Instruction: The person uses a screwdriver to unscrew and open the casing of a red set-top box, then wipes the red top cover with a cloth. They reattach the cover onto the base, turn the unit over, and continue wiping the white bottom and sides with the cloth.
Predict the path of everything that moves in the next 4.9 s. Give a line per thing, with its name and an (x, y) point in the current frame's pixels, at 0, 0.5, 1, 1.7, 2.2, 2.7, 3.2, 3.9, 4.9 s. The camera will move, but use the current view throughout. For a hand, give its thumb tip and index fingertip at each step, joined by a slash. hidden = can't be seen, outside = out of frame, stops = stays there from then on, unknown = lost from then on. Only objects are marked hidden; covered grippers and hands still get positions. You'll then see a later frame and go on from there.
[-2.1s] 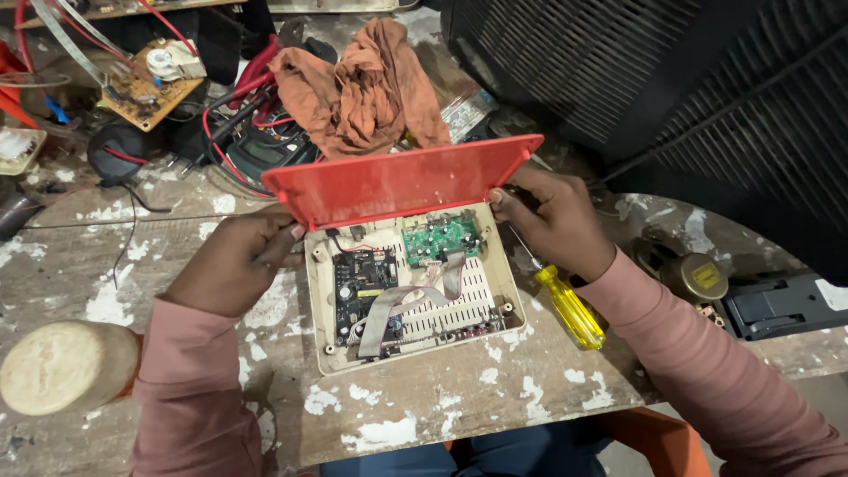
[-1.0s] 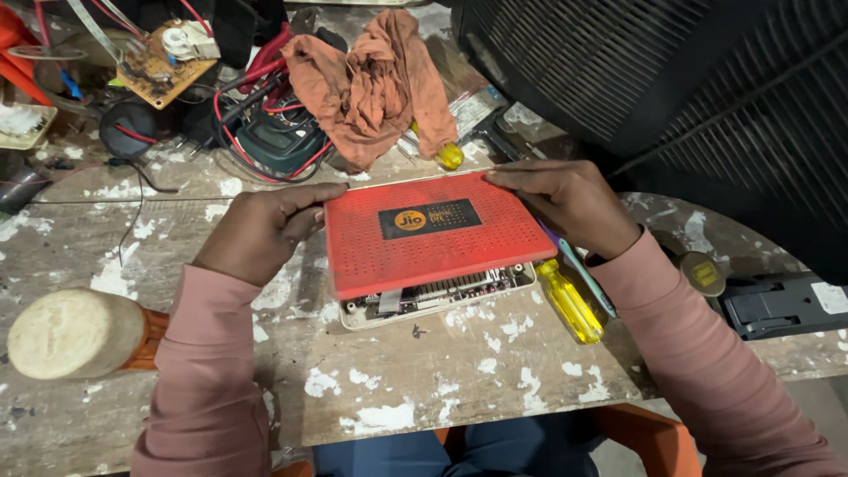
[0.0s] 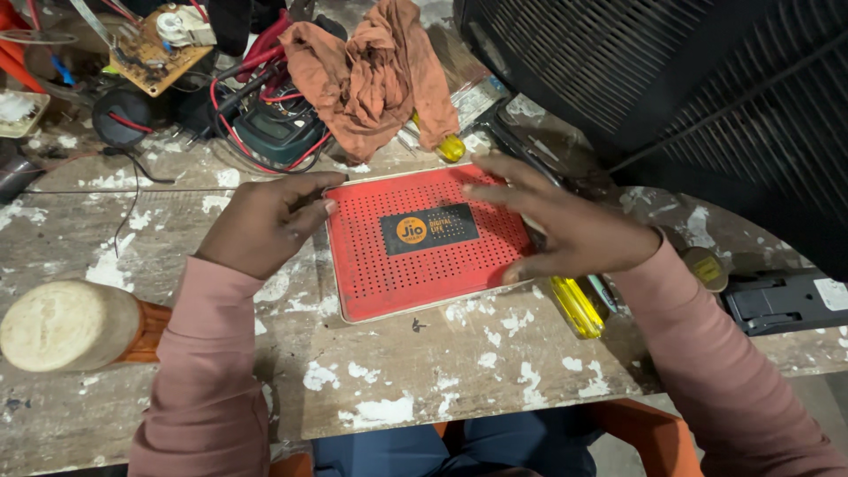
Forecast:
red perforated Jio top cover: (429, 236) (428, 236) (427, 234) (430, 233) (430, 232) (431, 234) (437, 239) (439, 237) (421, 218)
left hand: (335, 209)/(340, 180) (338, 207)/(340, 180) (336, 209)/(339, 182) (327, 219)/(321, 198) (324, 219)/(328, 187) (324, 217)/(327, 188) (318, 206)/(329, 193) (337, 214)/(327, 174) (310, 190)/(294, 156)
right hand: (500, 286)/(460, 195) (489, 300)/(445, 235) (490, 294)/(495, 153) (521, 190)/(521, 182) (522, 195)/(517, 180) (517, 192)/(511, 177) (512, 194)/(502, 189) (513, 191)/(499, 169) (516, 174)/(509, 125)

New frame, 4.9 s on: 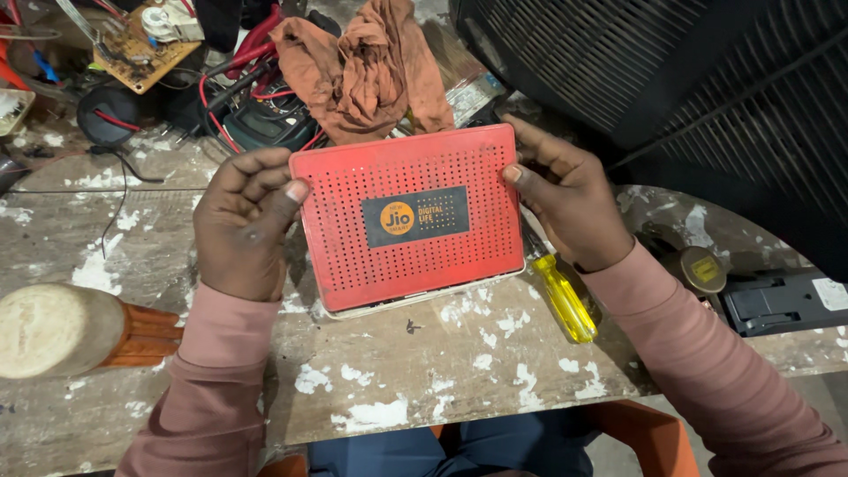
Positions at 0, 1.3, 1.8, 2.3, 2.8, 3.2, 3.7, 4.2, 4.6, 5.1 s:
left hand: (299, 189)/(282, 155) (317, 184)/(314, 164) (317, 189)/(318, 170) (321, 192)/(321, 171) (324, 196)/(321, 172) (325, 203)/(316, 174) (355, 224)/(315, 168) (354, 212)/(329, 170) (352, 209)/(326, 175) (325, 254)/(317, 213)
right hand: (508, 173)/(501, 123) (491, 185)/(491, 137) (489, 189)/(486, 146) (490, 188)/(484, 148) (488, 192)/(488, 146) (485, 196)/(480, 155) (488, 194)/(484, 156) (458, 226)/(464, 166) (439, 307)/(416, 219) (445, 304)/(419, 218)

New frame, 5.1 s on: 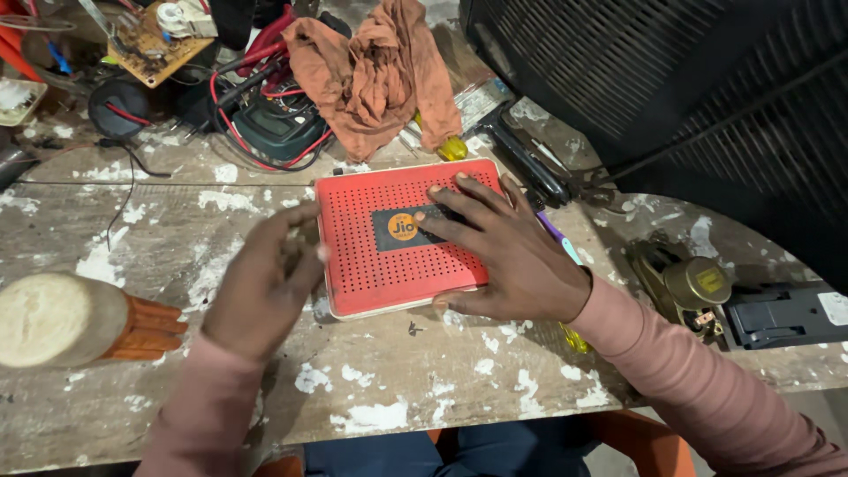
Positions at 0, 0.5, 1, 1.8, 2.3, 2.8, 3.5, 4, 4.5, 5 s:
red perforated Jio top cover: (419, 235) (416, 230) (417, 233) (417, 234) (420, 233) (418, 234) (420, 237) (421, 233) (434, 246) (447, 258)
white set-top box base: (420, 245) (418, 240) (419, 243) (418, 243) (421, 244) (419, 245) (421, 246) (423, 243) (435, 241) (450, 228)
left hand: (328, 253)/(320, 212) (322, 300)/(324, 244) (326, 299)/(315, 206) (331, 249)/(313, 206) (331, 222)/(315, 177) (349, 225)/(317, 183) (348, 225)/(334, 195) (333, 222)/(314, 184) (340, 229)/(332, 179) (367, 280)/(356, 220)
right hand: (447, 307)/(423, 220) (446, 251)/(461, 165) (458, 239)/(477, 166) (456, 246)/(485, 154) (463, 236)/(511, 143) (460, 236)/(486, 158) (461, 239)/(493, 166) (487, 210)/(522, 150) (528, 204)/(506, 168) (551, 246)/(535, 161)

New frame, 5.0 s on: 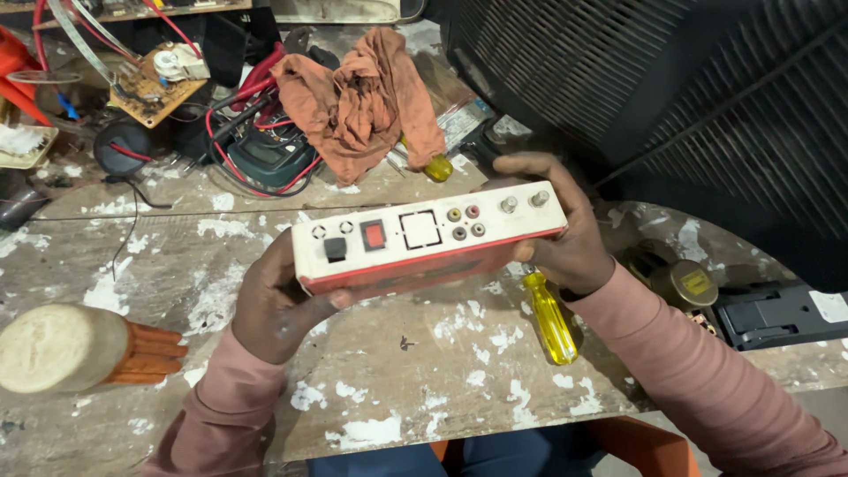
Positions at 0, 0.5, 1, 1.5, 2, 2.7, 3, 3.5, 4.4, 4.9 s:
white set-top box base: (428, 241) (421, 249) (421, 251) (435, 230) (429, 236) (427, 241) (427, 237) (426, 245) (418, 265) (407, 230)
left hand: (351, 295)/(340, 237) (329, 302)/(323, 214) (328, 301)/(325, 228) (332, 291)/(326, 209) (311, 275)/(311, 207) (323, 286)/(314, 223) (324, 284)/(315, 225) (367, 305)/(344, 230) (326, 247)/(318, 193) (269, 227)/(326, 212)
right hand: (523, 254)/(507, 173) (508, 259)/(498, 196) (504, 259)/(494, 198) (531, 213)/(504, 175) (523, 223)/(504, 181) (522, 227)/(500, 181) (519, 222)/(498, 176) (518, 243)/(502, 189) (509, 310)/(513, 257) (466, 282)/(473, 293)

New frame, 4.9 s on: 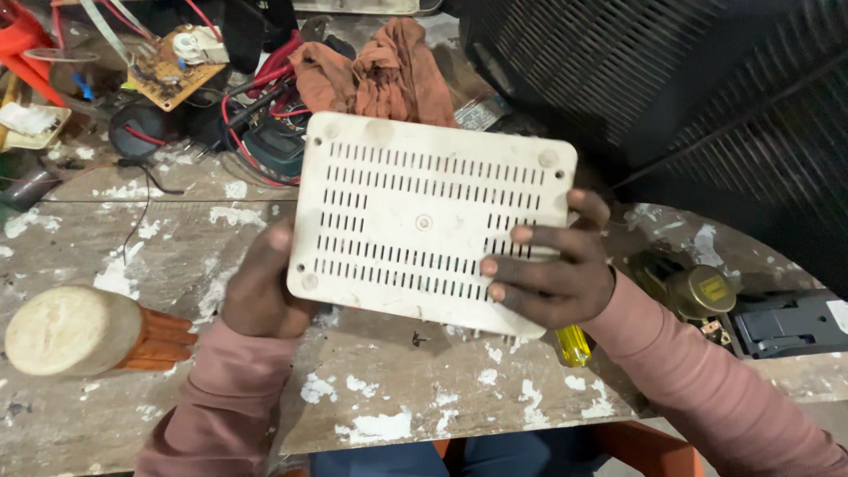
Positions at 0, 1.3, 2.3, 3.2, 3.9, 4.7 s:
red perforated Jio top cover: hidden (434, 201) (431, 207) (426, 208) (429, 209) (418, 198)
white set-top box base: (428, 224) (438, 237) (436, 240) (438, 243) (433, 239) (419, 209)
left hand: (289, 216)/(344, 203) (357, 288)/(337, 220) (364, 278)/(353, 213) (359, 270)/(351, 217) (318, 232)/(342, 194) (333, 261)/(323, 185)
right hand: (486, 280)/(496, 291) (510, 256)/(531, 193) (493, 240)/(513, 184) (490, 230)/(503, 184) (491, 238)/(511, 201) (517, 197)/(502, 171)

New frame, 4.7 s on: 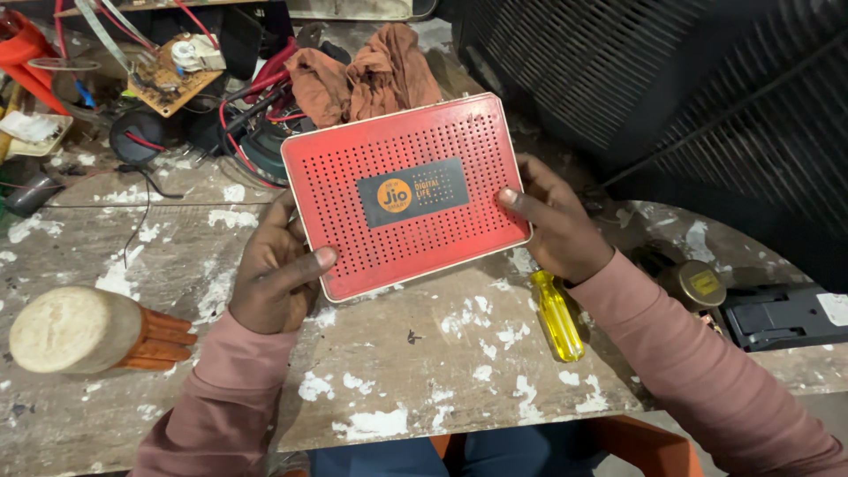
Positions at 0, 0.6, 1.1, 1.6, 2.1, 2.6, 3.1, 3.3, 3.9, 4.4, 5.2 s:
white set-top box base: (411, 205) (422, 231) (421, 227) (414, 224) (462, 198) (442, 216) (412, 194) (343, 104) (233, 85) (183, 76) (322, 124)
orange cloth: (367, 82) (367, 82) (367, 82) (367, 82) (367, 82) (367, 82) (367, 82) (367, 82) (367, 82) (310, 105) (432, 213)
left hand: (327, 256)/(317, 184) (302, 222)/(323, 178) (291, 226)/(325, 198) (270, 220)/(326, 209) (332, 245)/(365, 275) (356, 267)/(362, 213) (334, 208)/(329, 163) (253, 143)/(259, 104) (195, 149)/(144, 123) (152, 148)/(106, 120) (256, 165)/(246, 131)
right hand: (506, 193)/(491, 167) (527, 166)/(478, 174) (540, 161)/(500, 176) (501, 221)/(505, 147) (596, 182)/(563, 124) (543, 160)/(508, 145) (540, 176)/(508, 157) (532, 167)/(523, 147) (414, 180)/(416, 114) (317, 137)/(286, 42) (439, 216)/(443, 190)

